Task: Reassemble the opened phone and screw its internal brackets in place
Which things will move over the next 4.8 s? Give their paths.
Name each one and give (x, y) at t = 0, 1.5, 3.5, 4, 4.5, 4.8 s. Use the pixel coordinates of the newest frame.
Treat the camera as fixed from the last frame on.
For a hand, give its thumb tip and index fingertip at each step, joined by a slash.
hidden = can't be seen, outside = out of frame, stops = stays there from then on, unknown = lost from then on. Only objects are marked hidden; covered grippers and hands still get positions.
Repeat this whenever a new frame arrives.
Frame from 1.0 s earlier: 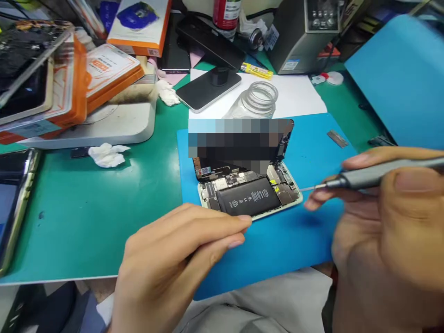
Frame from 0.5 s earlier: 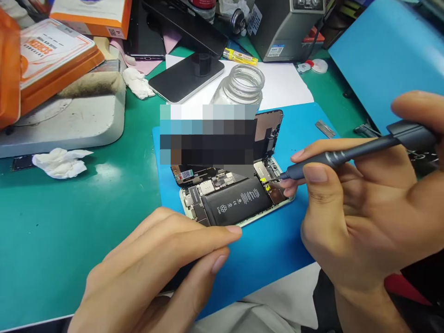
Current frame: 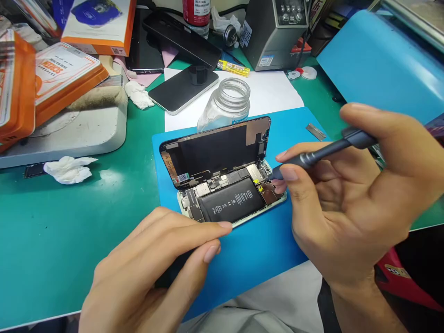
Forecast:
dark gray precision screwdriver: (318, 156) (425, 165) stops
gray precision screwdriver: hidden outside hidden outside (386, 143) (339, 174)
left hand: (206, 237)/(229, 233) (198, 179)/(173, 169) (221, 195)/(218, 190) (195, 213)/(196, 242) unknown
right hand: (282, 169)/(326, 100) outside unknown

